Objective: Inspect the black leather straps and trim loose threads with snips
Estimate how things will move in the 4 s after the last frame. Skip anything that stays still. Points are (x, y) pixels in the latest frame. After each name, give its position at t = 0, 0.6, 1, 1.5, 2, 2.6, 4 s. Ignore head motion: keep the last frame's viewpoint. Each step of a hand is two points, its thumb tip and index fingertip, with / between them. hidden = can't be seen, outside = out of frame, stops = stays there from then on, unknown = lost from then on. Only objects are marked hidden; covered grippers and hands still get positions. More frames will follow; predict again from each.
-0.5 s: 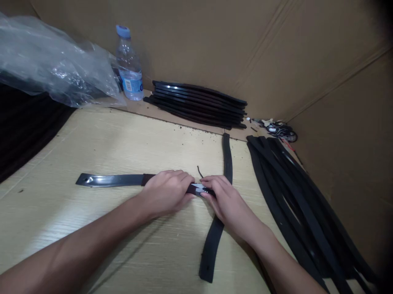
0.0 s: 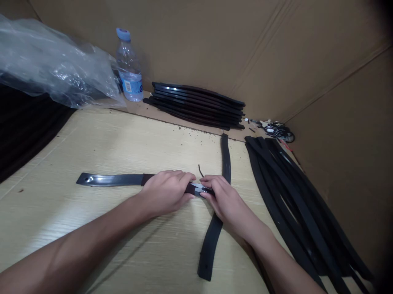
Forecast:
black leather strap with cord wrapping: (154, 180) (153, 181) (156, 181) (158, 181) (161, 182) (164, 183) hidden
thread snips: (203, 189) (202, 189) (203, 189) (203, 191) (232, 174) (244, 177) (244, 177)
right hand: (204, 194)/(201, 187) (201, 194)/(198, 185) (204, 197)/(201, 188) (204, 197)/(199, 189) (233, 178)/(234, 173) (212, 210)/(208, 193) (304, 281)/(308, 284)

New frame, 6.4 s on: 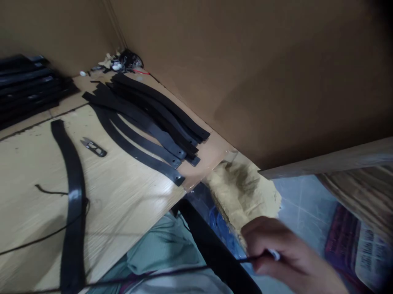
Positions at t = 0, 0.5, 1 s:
thin black cord: (166, 270) (207, 146) outside
plain black leather strap: (76, 193) outside hidden

